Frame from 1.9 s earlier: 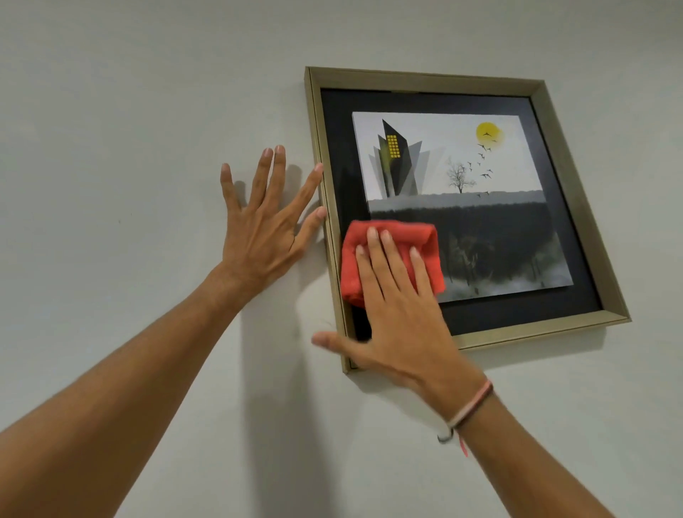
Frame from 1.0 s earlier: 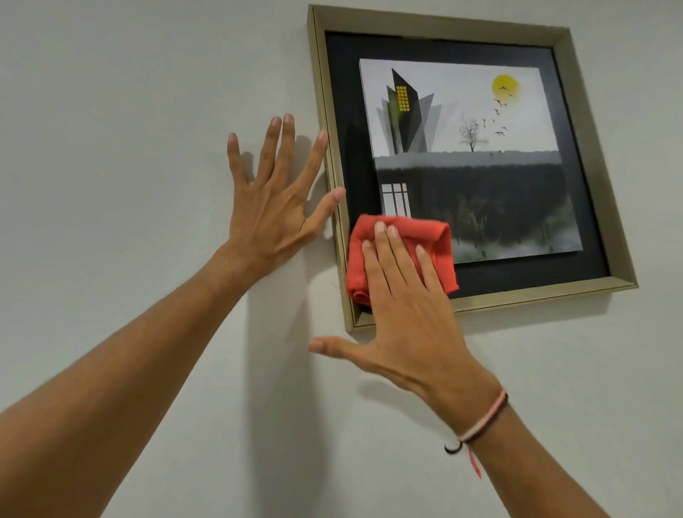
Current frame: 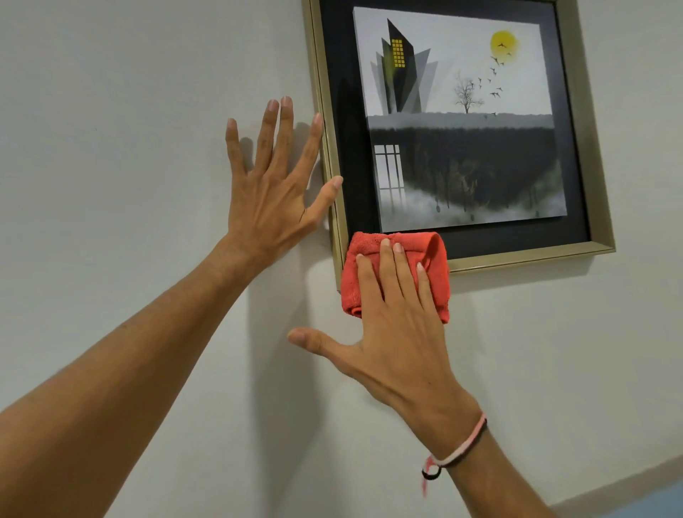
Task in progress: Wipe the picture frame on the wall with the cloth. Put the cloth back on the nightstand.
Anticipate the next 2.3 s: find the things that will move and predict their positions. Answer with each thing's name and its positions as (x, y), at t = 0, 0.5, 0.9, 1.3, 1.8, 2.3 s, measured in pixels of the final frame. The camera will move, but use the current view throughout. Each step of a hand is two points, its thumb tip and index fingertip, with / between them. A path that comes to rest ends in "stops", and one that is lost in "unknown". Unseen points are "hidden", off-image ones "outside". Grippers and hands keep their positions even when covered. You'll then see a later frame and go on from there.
folded red cloth: (395, 277) (445, 271) (401, 267) (309, 370) outside outside
left hand: (338, 176)/(312, 112) (338, 177)/(312, 111) (335, 179)/(313, 119) (247, 224)/(293, 218) outside unknown
right hand: (308, 332)/(367, 247) (359, 298)/(411, 241) (372, 294)/(365, 244) (323, 323)/(303, 304) outside outside

